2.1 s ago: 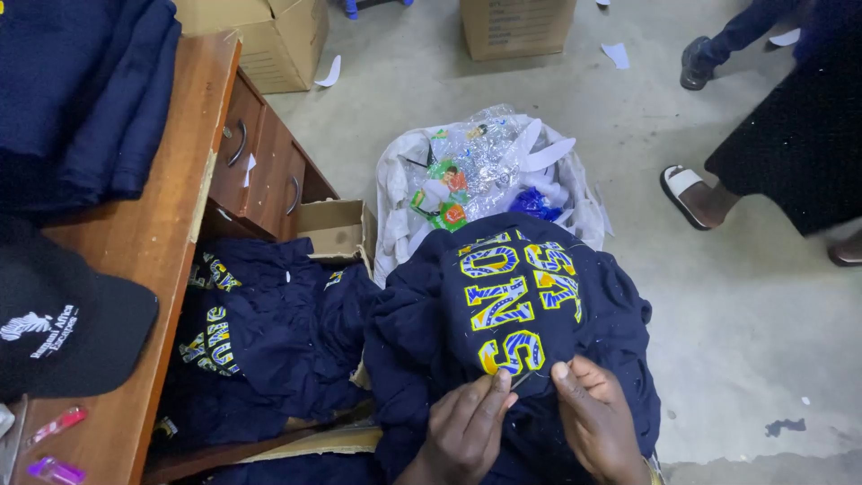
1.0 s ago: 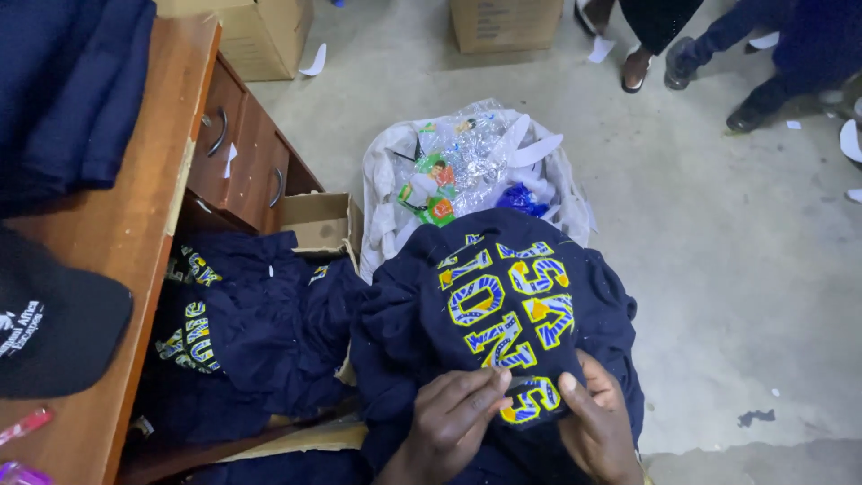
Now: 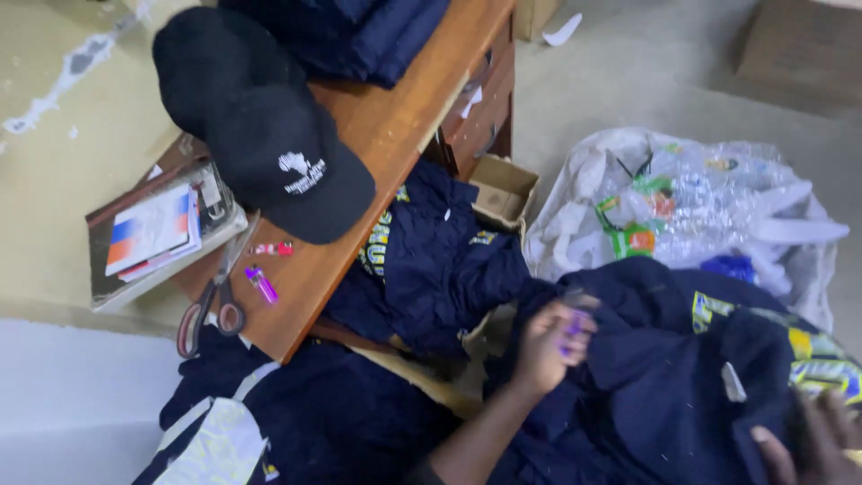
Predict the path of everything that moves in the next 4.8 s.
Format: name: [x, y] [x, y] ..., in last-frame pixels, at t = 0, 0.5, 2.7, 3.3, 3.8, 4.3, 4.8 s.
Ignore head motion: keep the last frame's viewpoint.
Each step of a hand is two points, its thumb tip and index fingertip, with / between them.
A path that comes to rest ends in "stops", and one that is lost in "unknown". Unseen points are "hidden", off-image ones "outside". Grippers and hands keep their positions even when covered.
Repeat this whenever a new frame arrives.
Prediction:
navy ISK LIONS sweatshirt: [680, 377] [672, 404] outside stops
navy ISK LIONS sweatshirt: [411, 276] [432, 278] [660, 439] outside outside outside [717, 465]
purple-handled thread snips: [575, 321] [405, 275] [564, 358] [588, 428] [662, 460] outside outside
left hand: [574, 313]/[589, 306] [415, 283]/[414, 288] [583, 365]/[585, 330] [625, 405]/[650, 401] outside outside outside
right hand: [758, 436]/[799, 396] [817, 477]/[824, 444] unknown

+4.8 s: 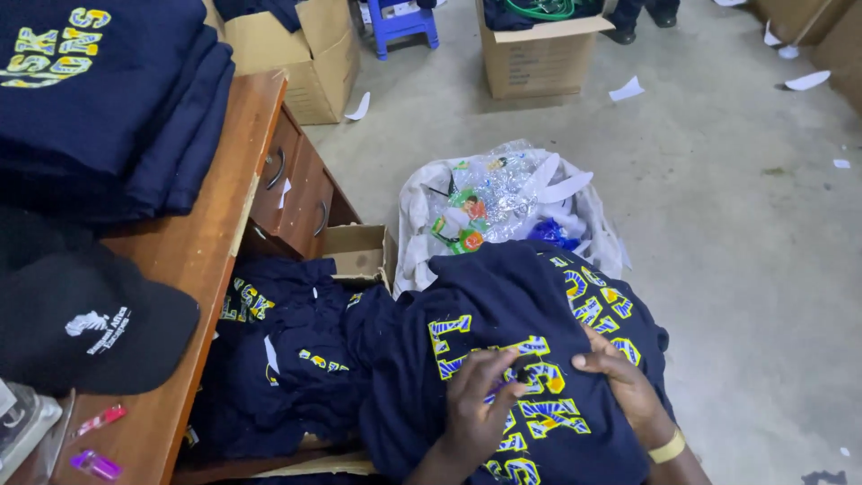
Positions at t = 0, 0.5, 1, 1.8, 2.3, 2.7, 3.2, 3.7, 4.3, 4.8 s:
navy ISK LIONS sweatshirt: [492, 370] [491, 369] [495, 361] [499, 353] [496, 356] [499, 355] [497, 360] [497, 364] [495, 354] [507, 355]
purple-handled thread snips: [517, 370] [522, 363] [526, 356] [534, 351] [532, 358] [531, 350] [530, 360] [533, 361] [517, 350] [509, 368]
left hand: [521, 382]/[514, 349] [517, 353]/[523, 329] [530, 366]/[528, 345] [531, 358]/[527, 334] [531, 364]/[530, 345] [533, 355]/[533, 337] [531, 363]/[531, 343] [533, 366]/[532, 346] [526, 355]/[522, 330] [513, 374]/[504, 352]
right hand: [574, 360]/[554, 324] [566, 369]/[545, 355] [565, 361]/[546, 345] [568, 368]/[552, 357] [575, 367]/[561, 353] [573, 371]/[559, 356] [585, 368]/[576, 359] [591, 386]/[585, 370] [559, 394]/[542, 360] [595, 391]/[531, 380]

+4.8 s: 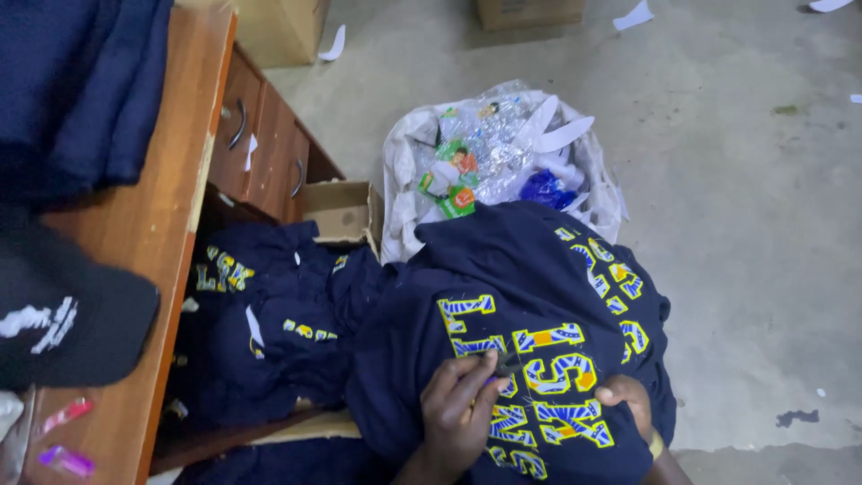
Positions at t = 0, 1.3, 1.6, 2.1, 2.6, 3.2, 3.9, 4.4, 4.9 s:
purple-handled thread snips: [501, 372] [506, 358] [503, 355] [527, 403] [530, 403] [528, 415] [542, 418] [542, 406] [543, 418]
left hand: [505, 377]/[495, 355] [504, 364]/[497, 344] [504, 363]/[500, 345] [528, 413]/[520, 390] [530, 414]/[521, 393] [528, 421]/[520, 403] [543, 427]/[533, 399] [537, 413]/[537, 397] [545, 427]/[540, 403]
right hand: [598, 395]/[526, 377] [600, 405]/[523, 399] [606, 403]/[526, 392] [598, 410]/[596, 379] [594, 420]/[597, 384] [606, 416]/[602, 385] [600, 417]/[597, 385] [598, 419]/[596, 386] [605, 423]/[593, 393]

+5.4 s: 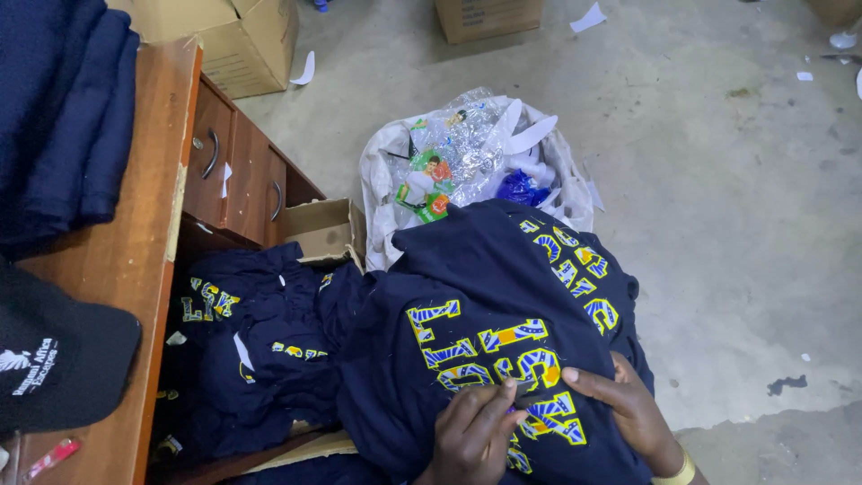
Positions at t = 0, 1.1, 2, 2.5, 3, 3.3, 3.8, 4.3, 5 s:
purple-handled thread snips: [517, 403] [510, 386] [501, 417] [510, 405] [515, 406] [517, 406] [522, 407] [477, 397] [489, 408]
left hand: [522, 407]/[511, 382] [505, 387]/[516, 370] [519, 427]/[509, 403] [508, 410]/[503, 395] [522, 416]/[508, 392] [526, 418]/[507, 398] [529, 417]/[514, 397] [500, 397]/[488, 375] [497, 414]/[488, 396]
right hand: [578, 397]/[569, 369] [567, 379]/[559, 358] [590, 387]/[580, 350] [586, 389]/[580, 350] [587, 387]/[579, 357] [593, 389]/[580, 360] [589, 389]/[581, 355] [573, 393]/[558, 381] [579, 362]/[557, 362]

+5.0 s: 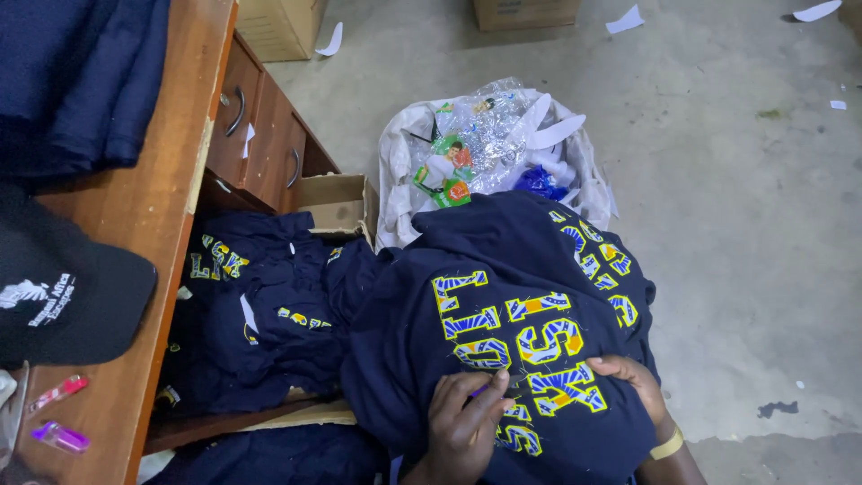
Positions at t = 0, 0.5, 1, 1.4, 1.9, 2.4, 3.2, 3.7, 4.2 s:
purple-handled thread snips: [504, 388] [512, 383] [491, 369] [498, 361] [509, 373] [513, 365] [517, 382] [529, 395] [525, 391]
left hand: [510, 396]/[505, 376] [510, 388]/[508, 375] [494, 376]/[486, 358] [496, 362]/[496, 351] [515, 381]/[503, 359] [513, 370]/[509, 355] [517, 393]/[510, 367] [529, 402]/[524, 380] [523, 398]/[519, 377]
right hand: [591, 356]/[567, 355] [589, 361]/[564, 356] [591, 372]/[556, 363] [594, 371]/[561, 360] [590, 410]/[590, 383] [586, 417]/[588, 386] [585, 412]/[580, 379] [590, 402]/[584, 371] [592, 403]/[586, 372]

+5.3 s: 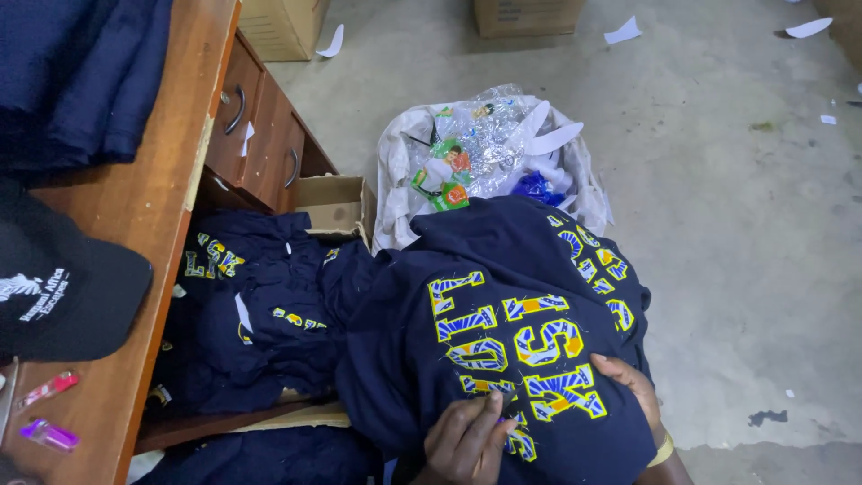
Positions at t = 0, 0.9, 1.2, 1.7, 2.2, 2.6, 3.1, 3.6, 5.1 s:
purple-handled thread snips: [504, 411] [499, 394] [498, 395] [524, 414] [527, 408] [524, 409] [549, 412] [552, 408] [542, 380]
left hand: [513, 418]/[499, 397] [501, 403]/[492, 389] [503, 408]/[486, 390] [525, 430]/[514, 408] [532, 419]/[519, 394] [533, 414]/[522, 386] [549, 424]/[544, 402] [544, 416]/[545, 399] [538, 390]/[535, 364]
right hand: [597, 351]/[572, 350] [585, 358]/[555, 365] [588, 360]/[560, 360] [586, 368]/[576, 355] [581, 406]/[577, 369] [593, 385]/[567, 345] [592, 385]/[571, 368] [592, 392]/[572, 359] [606, 285]/[596, 267]

